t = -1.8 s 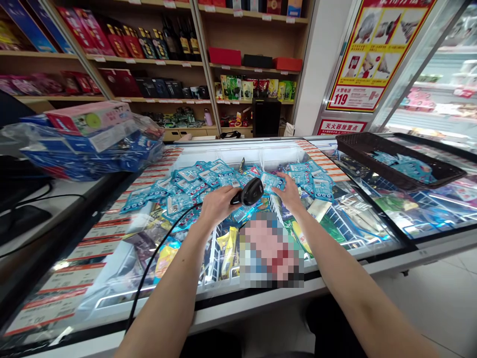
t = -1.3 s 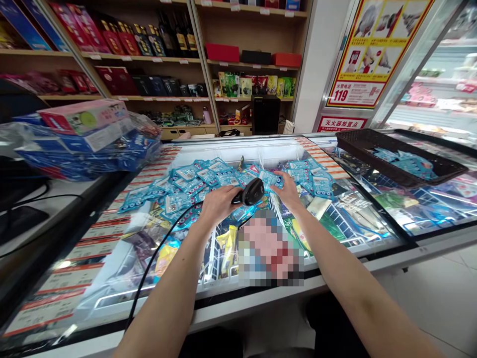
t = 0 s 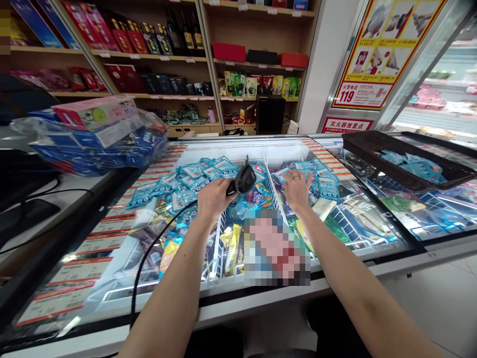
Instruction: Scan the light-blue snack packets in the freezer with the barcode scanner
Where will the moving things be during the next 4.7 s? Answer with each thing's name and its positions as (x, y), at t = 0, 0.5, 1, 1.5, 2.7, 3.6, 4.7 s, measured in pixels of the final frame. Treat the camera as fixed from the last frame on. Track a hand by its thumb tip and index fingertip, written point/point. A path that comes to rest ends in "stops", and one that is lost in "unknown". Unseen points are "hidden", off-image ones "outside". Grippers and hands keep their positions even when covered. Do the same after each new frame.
black corded barcode scanner: (244, 180) (240, 178) (245, 180) (247, 183) (253, 190) (252, 191) (246, 185)
light-blue snack packet: hidden hidden hidden (269, 178) (270, 180) (271, 179) (289, 172)
left hand: (237, 192)/(235, 182) (233, 190)/(230, 181) (236, 193)/(235, 183) (239, 194)/(239, 183) (243, 200)/(244, 190) (243, 200)/(244, 191) (236, 198)/(236, 185)
right hand: (286, 182)/(282, 177) (261, 191)/(258, 181) (262, 187)/(273, 177) (269, 186)/(277, 169) (281, 178)/(279, 170) (283, 178)/(280, 169) (276, 179)/(271, 177)

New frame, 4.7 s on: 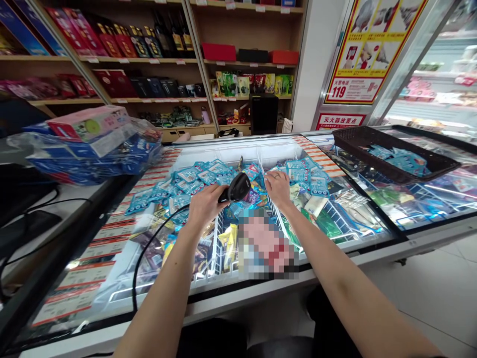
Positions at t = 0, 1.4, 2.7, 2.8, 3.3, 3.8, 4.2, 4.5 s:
black corded barcode scanner: (238, 188) (235, 199) (238, 195) (238, 195) (239, 194) (230, 184) (226, 180) (222, 181)
light-blue snack packet: hidden (251, 186) (254, 182) (254, 182) (255, 180) (266, 174) (274, 171) hidden
left hand: (229, 200)/(228, 188) (226, 212)/(225, 200) (229, 207)/(229, 196) (229, 206)/(229, 196) (230, 206)/(230, 195) (224, 197)/(221, 187) (221, 193)/(217, 183) (216, 194)/(214, 184)
right hand: (267, 180)/(262, 178) (256, 186)/(254, 181) (264, 180)/(267, 173) (264, 180)/(267, 173) (265, 180)/(268, 173) (275, 177)/(280, 168) (262, 182)/(260, 176) (251, 187)/(252, 185)

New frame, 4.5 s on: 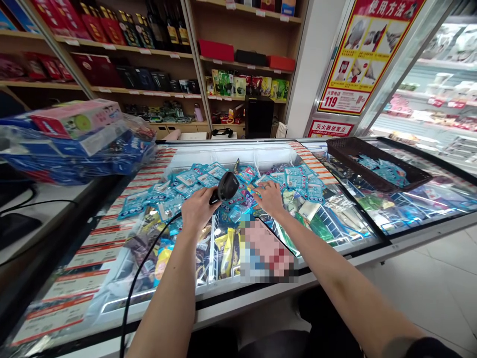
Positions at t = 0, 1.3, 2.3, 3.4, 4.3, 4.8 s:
black corded barcode scanner: (227, 187) (233, 194) (237, 197) (225, 187) stops
light-blue snack packet: hidden (253, 183) (254, 184) (267, 181) hidden hidden
left hand: (221, 200)/(218, 189) (224, 205)/(224, 194) (226, 207)/(227, 197) (219, 200)/(217, 190) stops
right hand: (254, 194)/(254, 191) (263, 183)/(262, 181) (264, 183)/(263, 180) (260, 188)/(261, 182) (255, 185)/(257, 186) (247, 189)/(250, 185)

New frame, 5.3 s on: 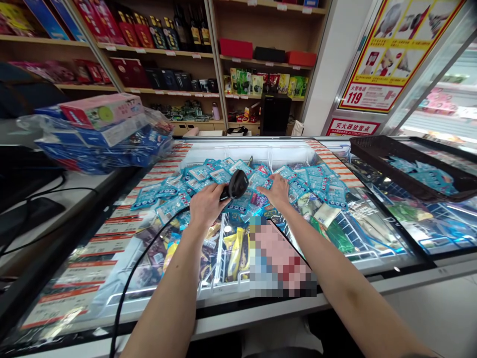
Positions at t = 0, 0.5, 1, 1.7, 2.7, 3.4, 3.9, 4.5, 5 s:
black corded barcode scanner: (236, 185) (241, 189) (247, 191) (246, 191) (230, 179) (231, 180) (235, 183) (244, 189) (245, 191)
light-blue snack packet: (260, 182) (273, 170) (267, 174) (266, 175) (283, 174) hidden hidden hidden hidden
left hand: (229, 198)/(227, 187) (232, 200)/(231, 189) (237, 204)/(238, 190) (237, 202)/(237, 190) (226, 193)/(221, 184) (227, 192)/(220, 184) (229, 196)/(226, 186) (234, 202)/(234, 189) (235, 203)/(235, 191)
right hand: (260, 186)/(270, 178) (281, 174)/(284, 171) (277, 176)/(279, 172) (277, 176)/(280, 170) (274, 180)/(275, 181) (258, 187)/(258, 184) (260, 187)/(269, 179) (274, 178)/(274, 171) (276, 178)/(277, 168)

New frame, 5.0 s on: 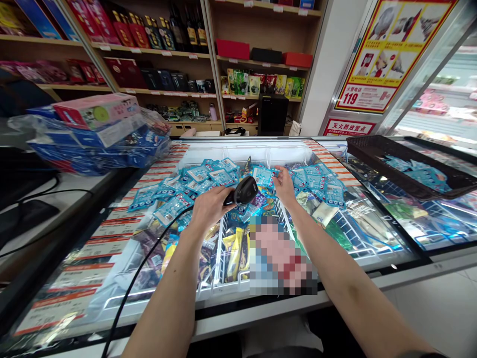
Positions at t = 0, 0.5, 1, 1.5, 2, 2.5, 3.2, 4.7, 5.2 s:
black corded barcode scanner: (244, 191) (244, 191) (242, 190) (240, 189) (233, 182) (230, 181) (234, 184) (244, 192) (244, 190)
light-blue snack packet: (263, 176) (263, 177) (279, 166) (290, 171) hidden hidden hidden hidden hidden
light-blue snack packet: hidden hidden hidden hidden hidden (259, 190) (260, 184) (265, 177) (277, 165)
left hand: (234, 203)/(234, 191) (234, 203)/(234, 191) (233, 201)/(233, 190) (231, 200)/(230, 189) (226, 196)/(223, 186) (225, 194)/(220, 184) (229, 196)/(225, 187) (235, 202)/(234, 191) (236, 201)/(234, 190)
right hand: (275, 177)/(276, 168) (275, 177)/(276, 167) (290, 171)/(288, 166) (285, 178)/(290, 170) (266, 182)/(267, 179) (255, 198)/(258, 187) (263, 188)/(265, 179) (275, 179)/(275, 171) (289, 171)/(284, 167)

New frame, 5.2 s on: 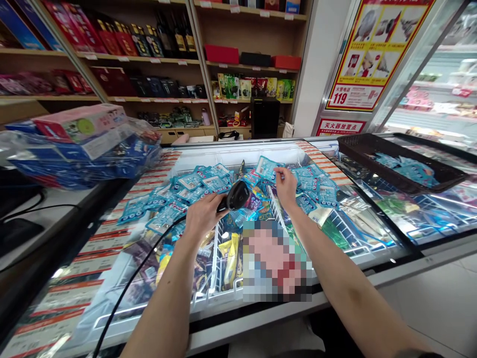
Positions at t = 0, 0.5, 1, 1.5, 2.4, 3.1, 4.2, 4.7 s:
black corded barcode scanner: (236, 196) (236, 198) (238, 199) (219, 197) (202, 200) (211, 201) (240, 197) (242, 198)
light-blue snack packet: (268, 169) (293, 173) hidden hidden hidden hidden hidden hidden
light-blue snack packet: hidden hidden hidden hidden (234, 198) (242, 185) (262, 181) (262, 181)
left hand: (228, 208)/(226, 197) (226, 211)/(227, 199) (228, 212)/(227, 200) (209, 211)/(208, 198) (192, 215)/(190, 203) (201, 217)/(200, 204) (231, 209)/(231, 198) (232, 210)/(231, 199)
right hand: (280, 174)/(276, 171) (289, 177)/(291, 171) (276, 184)/(277, 178) (268, 183)/(265, 179) (239, 202)/(235, 195) (250, 189)/(254, 179) (274, 181)/(276, 173) (273, 181)/(276, 172)

